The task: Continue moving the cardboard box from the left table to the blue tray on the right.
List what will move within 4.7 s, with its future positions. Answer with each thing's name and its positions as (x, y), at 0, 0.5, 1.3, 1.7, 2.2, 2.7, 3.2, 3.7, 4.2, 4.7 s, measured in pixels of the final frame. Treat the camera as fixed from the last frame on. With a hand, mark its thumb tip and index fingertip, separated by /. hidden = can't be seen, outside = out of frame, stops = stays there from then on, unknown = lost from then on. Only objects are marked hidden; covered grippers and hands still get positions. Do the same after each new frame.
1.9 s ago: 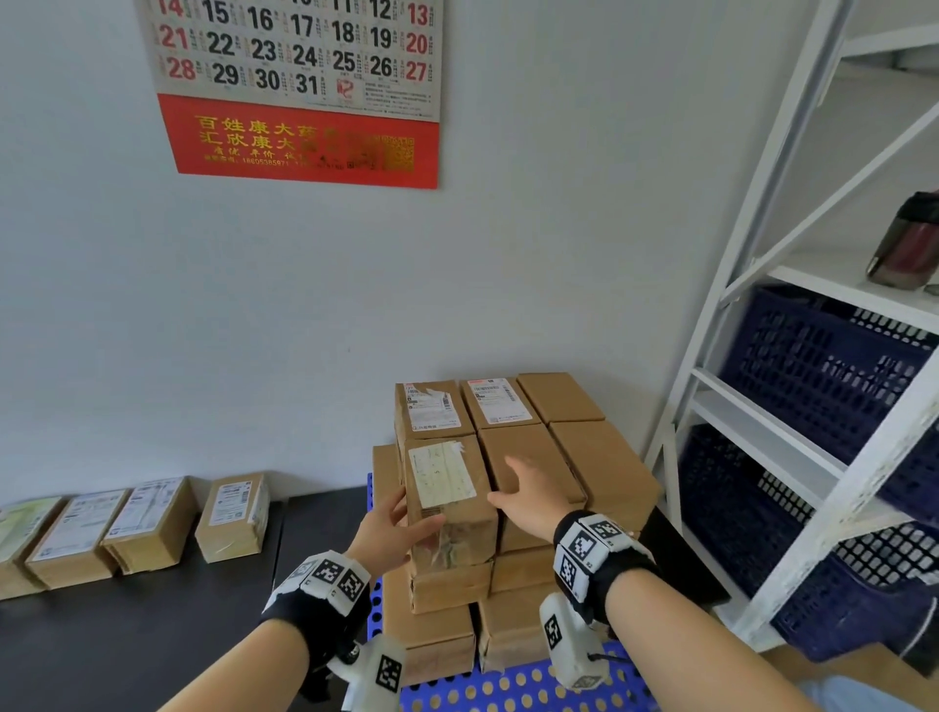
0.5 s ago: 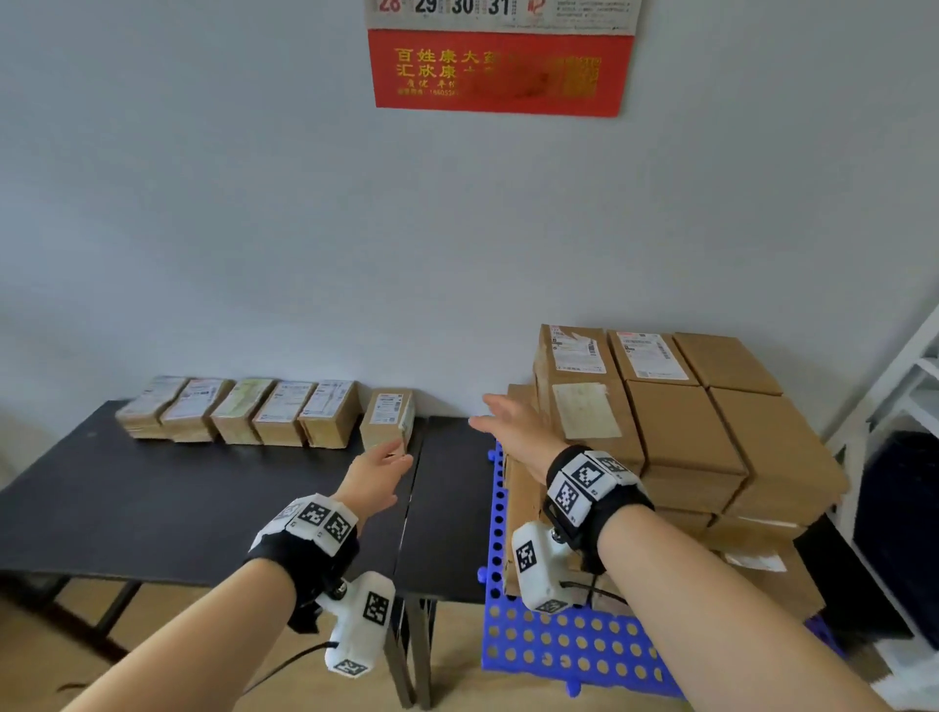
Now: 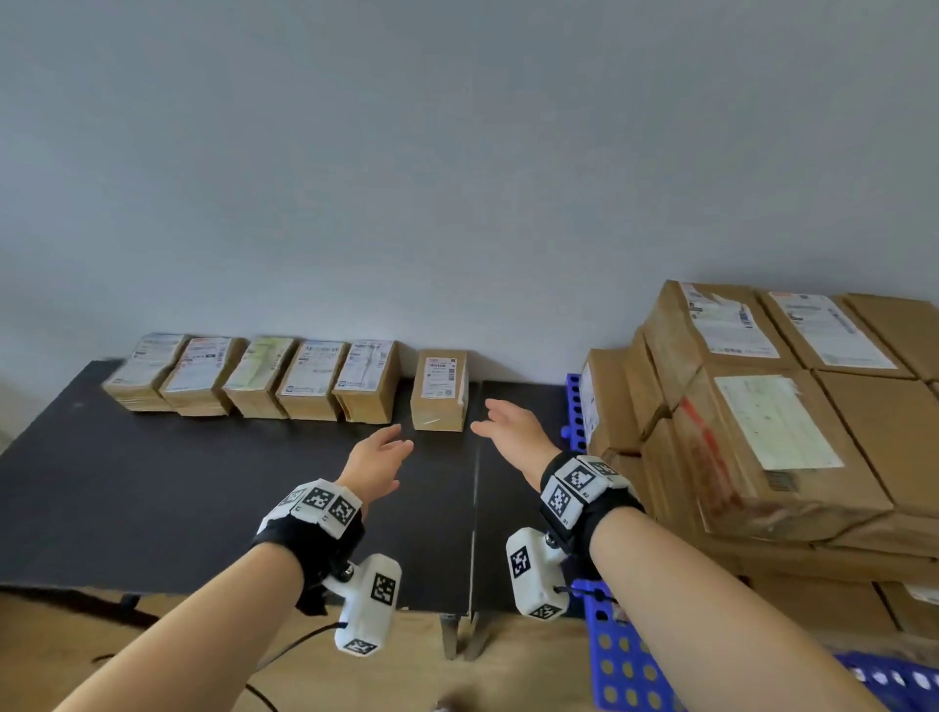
small cardboard box with small white label: (440, 389) (440, 389) (446, 378) (467, 371) (634, 414) outside outside outside outside outside
left hand: (410, 443)/(399, 425) (409, 415)/(399, 405) (426, 393)/(420, 376) (438, 391)/(438, 362) (591, 464)/(587, 398) outside/(938, 381) outside outside outside outside/(926, 246)
right hand: (473, 422)/(488, 398) (454, 406)/(472, 388) (459, 400)/(467, 369) (488, 401)/(493, 359) (672, 459)/(678, 373) outside outside outside outside outside

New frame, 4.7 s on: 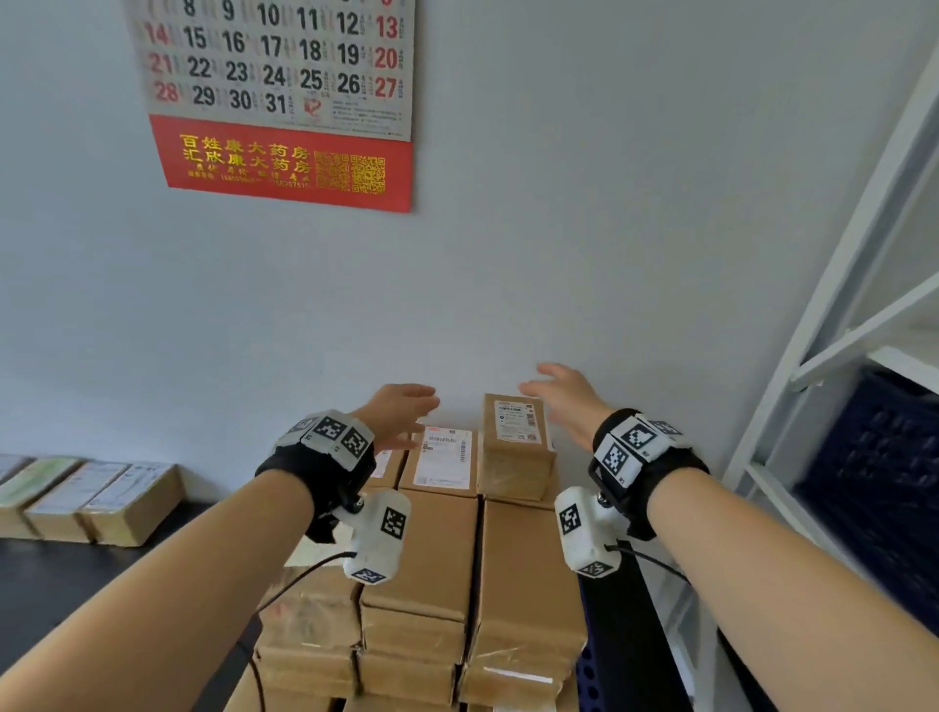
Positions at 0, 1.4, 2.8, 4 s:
cardboard box with taped white label: (134, 502) (134, 502) (147, 499) (145, 436)
left hand: (438, 403)/(435, 392) (11, 492)/(26, 484) (103, 494)/(119, 477) (84, 458)/(116, 414)
right hand: (519, 384)/(535, 365) (94, 490)/(130, 475) (130, 508)/(174, 483) (116, 471)/(167, 420)

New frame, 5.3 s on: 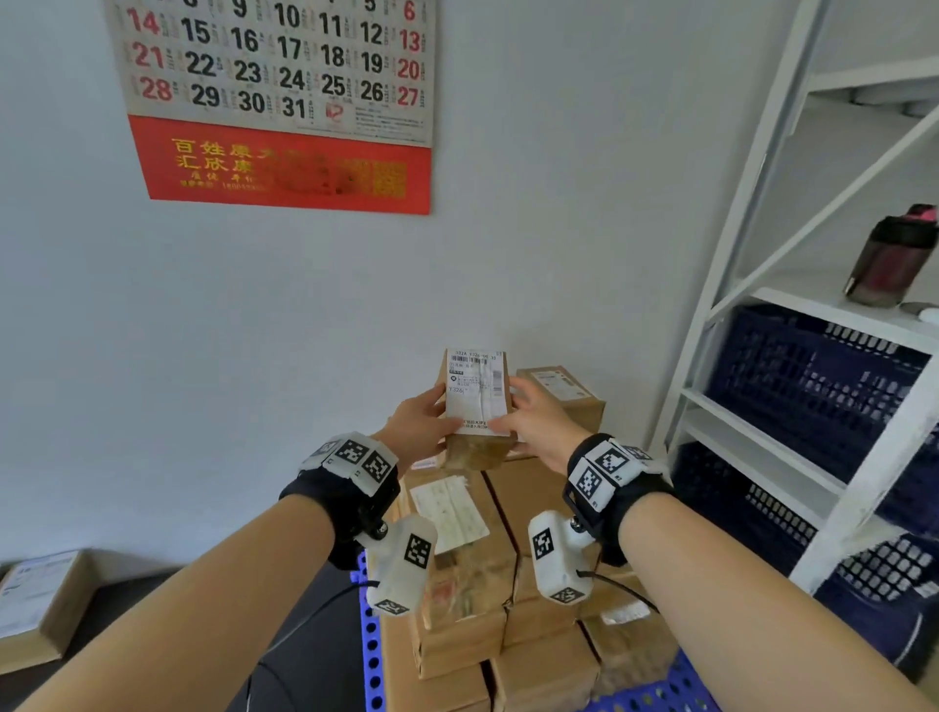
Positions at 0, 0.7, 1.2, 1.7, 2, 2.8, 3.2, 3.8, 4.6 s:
cardboard box with taped white label: (475, 407) (477, 412) (495, 411) (509, 411) stops
left hand: (460, 422)/(461, 382) (463, 405)/(455, 392) (490, 402)/(476, 393) (502, 398)/(492, 395) (483, 388)/(464, 386) (135, 519)/(136, 503) outside outside outside
right hand: (489, 429)/(498, 381) (495, 400)/(489, 368) (523, 392)/(520, 374) (529, 396)/(521, 383) (525, 379)/(518, 369) (235, 465)/(242, 451) (76, 564)/(101, 546) (40, 617)/(82, 591) (22, 626)/(58, 600)

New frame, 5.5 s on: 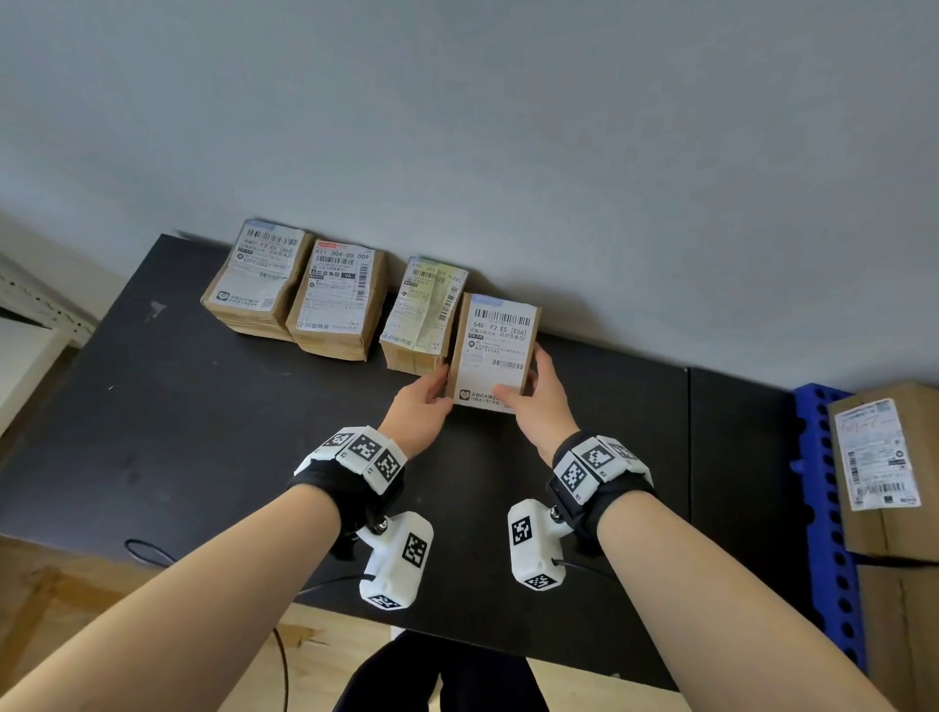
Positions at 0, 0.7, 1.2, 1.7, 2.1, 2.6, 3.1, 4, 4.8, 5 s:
cardboard box with blue-topped white label: (493, 354) (565, 359) (896, 381) outside outside outside outside outside outside outside
left hand: (447, 402)/(442, 365) (525, 392)/(515, 361) (853, 449)/(885, 352) outside outside outside outside outside outside (792, 647)/(710, 545)
right hand: (497, 392)/(524, 343) (569, 416)/(601, 354) (936, 495)/outside outside outside outside outside outside outside outside/(911, 522)

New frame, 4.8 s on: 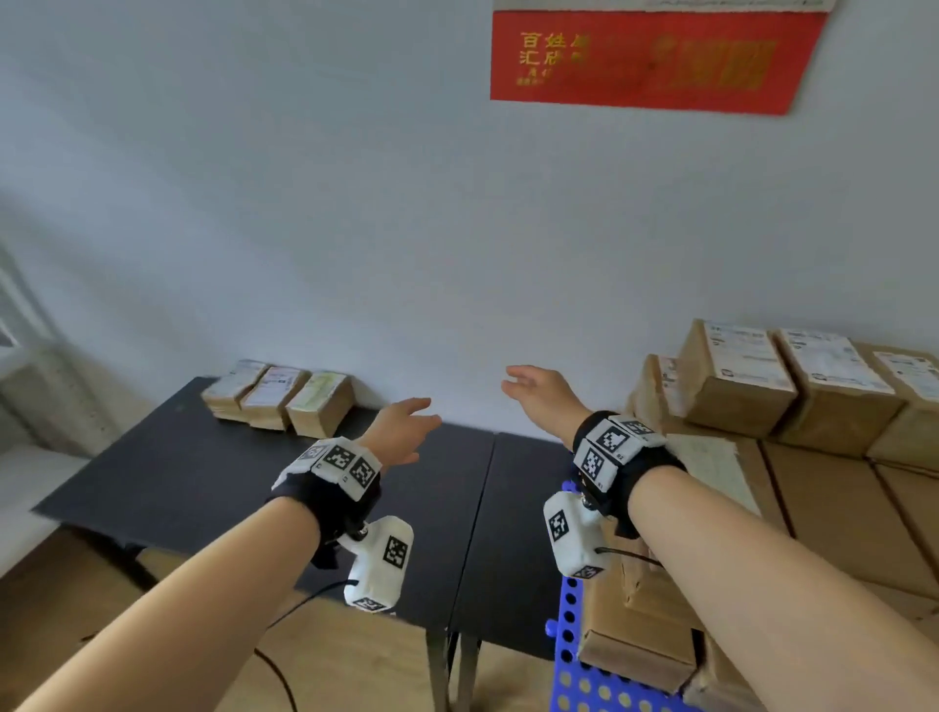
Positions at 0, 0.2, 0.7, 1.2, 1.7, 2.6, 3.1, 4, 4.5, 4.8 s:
cardboard box with yellow-green label: (320, 402) (320, 402) (320, 402) (320, 402) (320, 399) (335, 397) (396, 412) (892, 520) outside outside
left hand: (435, 421)/(430, 404) (350, 430)/(347, 415) (228, 433)/(235, 424) (256, 407)/(266, 397) (296, 401)/(302, 394) (313, 404)/(325, 393) (370, 413)/(397, 395) (853, 518)/(884, 475) outside outside
right hand: (501, 384)/(504, 372) (427, 417)/(434, 404) (318, 425)/(336, 418) (319, 402)/(339, 399) (316, 404)/(334, 393) (322, 411)/(338, 392) (379, 425)/(407, 402) (883, 533)/(917, 479) outside outside

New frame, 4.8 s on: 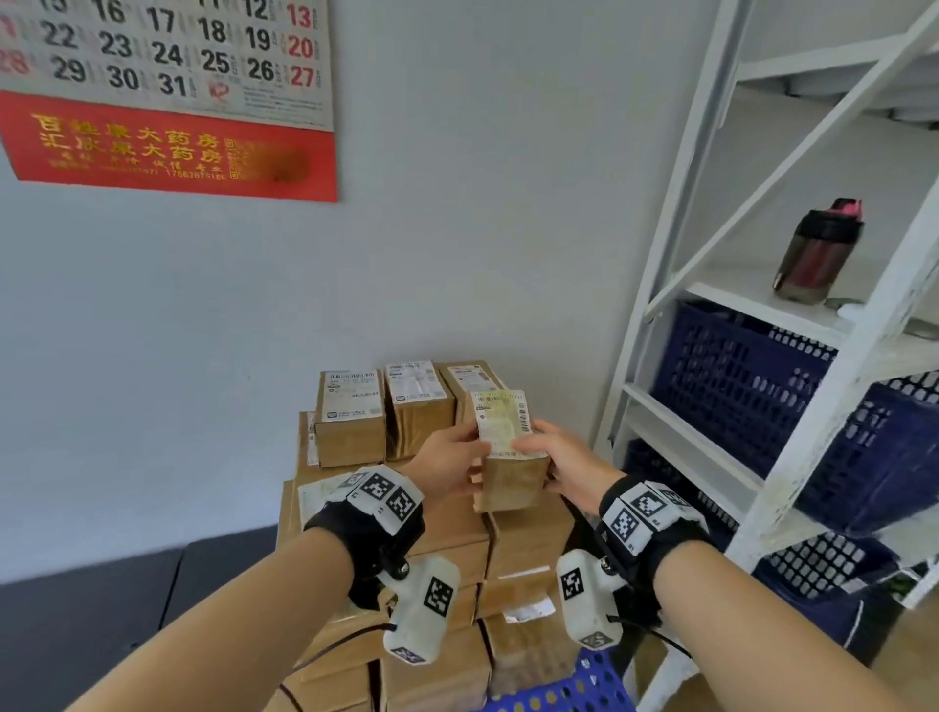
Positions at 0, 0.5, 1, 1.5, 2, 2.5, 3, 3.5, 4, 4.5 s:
left hand: (490, 447)/(497, 423) (499, 452)/(501, 431) (480, 433)/(459, 418) (245, 477)/(245, 455) outside outside outside outside outside outside
right hand: (511, 446)/(505, 423) (513, 454)/(505, 432) (515, 433)/(504, 409) (319, 453)/(337, 410) outside outside outside outside outside outside

